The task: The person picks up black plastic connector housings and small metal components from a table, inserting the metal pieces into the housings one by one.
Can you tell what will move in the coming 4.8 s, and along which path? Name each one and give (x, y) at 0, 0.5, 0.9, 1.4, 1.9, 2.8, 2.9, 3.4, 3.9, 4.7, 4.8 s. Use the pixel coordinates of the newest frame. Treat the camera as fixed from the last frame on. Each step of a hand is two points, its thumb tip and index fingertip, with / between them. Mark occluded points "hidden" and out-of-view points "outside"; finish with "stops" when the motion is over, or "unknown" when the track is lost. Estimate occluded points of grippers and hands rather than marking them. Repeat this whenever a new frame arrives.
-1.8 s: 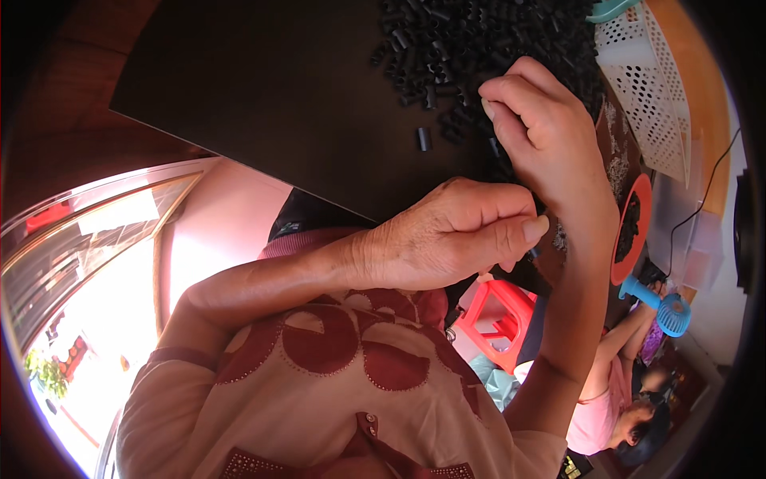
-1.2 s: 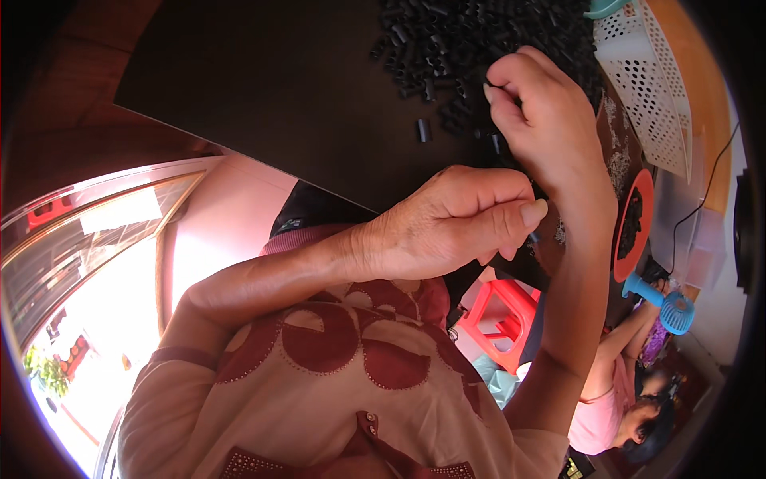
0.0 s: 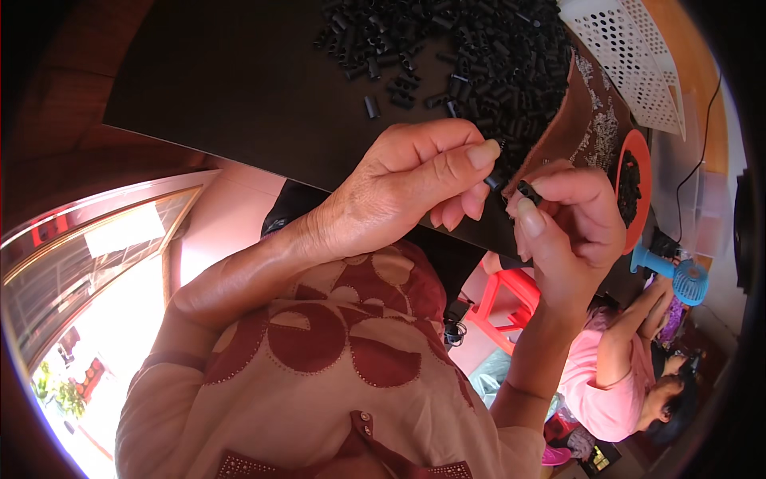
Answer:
black plastic housing: (493, 181) (495, 190) (497, 199) (492, 200) (491, 204) (483, 217) (481, 217) (482, 232) (485, 224) (486, 221) (487, 229)
small black plastic insert: (528, 192) (509, 203) (507, 214) (499, 216) (488, 214) (488, 233) (487, 233) (483, 245) (483, 235) hidden hidden
left hand: (483, 144)/(485, 183) (490, 145)/(480, 196) (497, 155)/(468, 213) (500, 160)/(458, 216) (503, 167)/(455, 218) (501, 174)/(458, 226) (500, 174)/(456, 226) (505, 193)/(459, 234) (514, 176)/(479, 229) (510, 177)/(482, 232) (520, 184)/(480, 239)
right hand: (517, 213)/(538, 186) (502, 216)/(524, 199) (495, 218)/(519, 206) (479, 228)/(506, 211) (478, 230)/(504, 219) (463, 241)/(489, 229) (464, 240)/(489, 228) (471, 247)/(500, 214) (471, 233)/(491, 182) (462, 219)/(493, 201) (464, 230)/(496, 207)

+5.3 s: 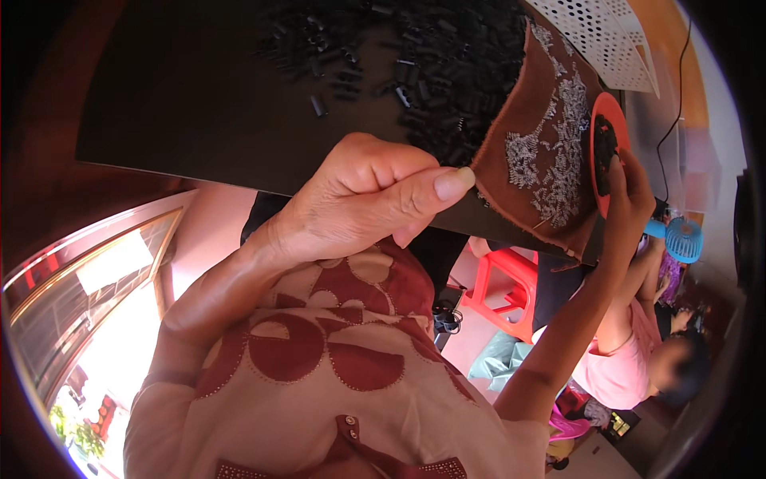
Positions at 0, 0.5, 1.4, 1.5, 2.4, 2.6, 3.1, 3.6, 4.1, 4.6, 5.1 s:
black plastic housing: hidden hidden (399, 50) (430, 64) (449, 169) (448, 175) (442, 190) (444, 187) (439, 168) (441, 148) (447, 147)
small metal spring: hidden hidden hidden hidden hidden hidden hidden (552, 125) (552, 136) (451, 147) hidden
left hand: (459, 170)/(408, 227) (464, 179)/(403, 223) (457, 186)/(407, 209) (452, 177)/(411, 207) (424, 147)/(437, 172) (426, 151)/(431, 183) (436, 156)/(418, 199) (426, 158)/(430, 193) (421, 133)/(436, 167) (410, 114)/(438, 150) (427, 117)/(433, 174)
right hand: (617, 157)/(622, 145) (437, 52)/(426, 36) (408, 60)/(408, 42) (429, 81)/(431, 58) (448, 180)/(462, 157) (459, 181)/(470, 172) (571, 157)/(570, 146) (562, 127)/(563, 121) (569, 131)/(565, 125) (473, 147)/(467, 131) (451, 153)/(455, 134)

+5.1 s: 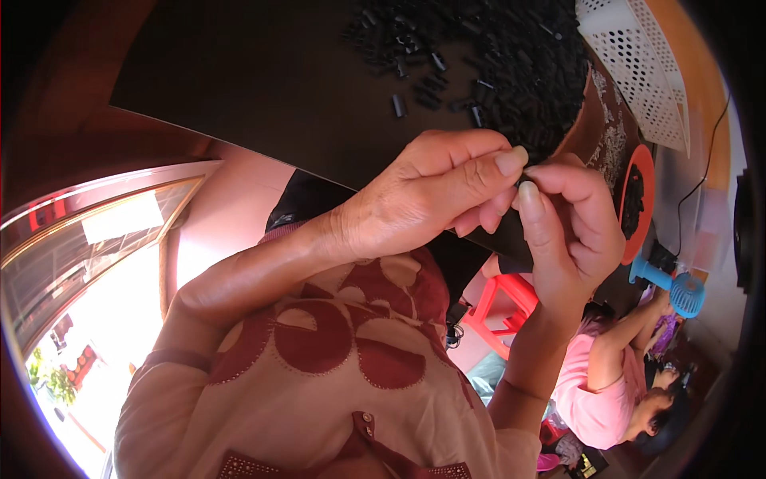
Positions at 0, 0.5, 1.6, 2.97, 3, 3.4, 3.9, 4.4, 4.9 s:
black plastic housing: (524, 181) hidden (514, 194) (514, 211) (514, 212) (513, 215) stops
small black plastic insert: hidden hidden (533, 201) (519, 221) (519, 220) (519, 226) (516, 228) stops
left hand: (516, 150)/(504, 201) (524, 176)/(492, 218) (510, 157)/(503, 196) (518, 179)/(497, 214) (518, 179)/(497, 215) (519, 182)/(496, 222) (526, 190)/(487, 227) (522, 187)/(478, 225) (528, 188)/(495, 223)
right hand: (525, 186)/(534, 171) (494, 57)/(497, 52) (543, 208)/(551, 191) (520, 227)/(537, 228) (518, 226)/(536, 228) (515, 235)/(529, 228) (502, 238)/(514, 234) (516, 239)/(514, 233) (492, 242)/(514, 238)

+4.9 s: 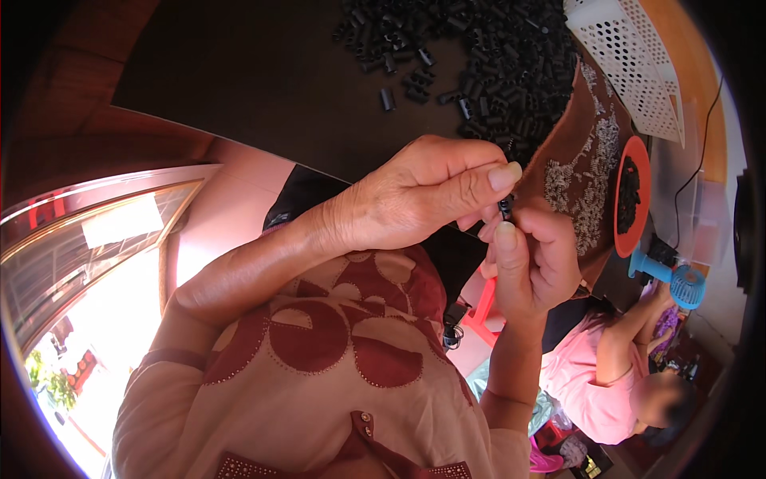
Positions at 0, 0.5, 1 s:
black plastic housing: (505, 202) (501, 211) (543, 232)
small black plastic insert: (506, 216) (496, 223) (538, 248)
left hand: (518, 169)/(488, 208) (518, 172)/(482, 216) (508, 152)/(465, 209)
right hand: (486, 228)/(508, 223) (483, 216)/(506, 176) (512, 239)/(541, 213)

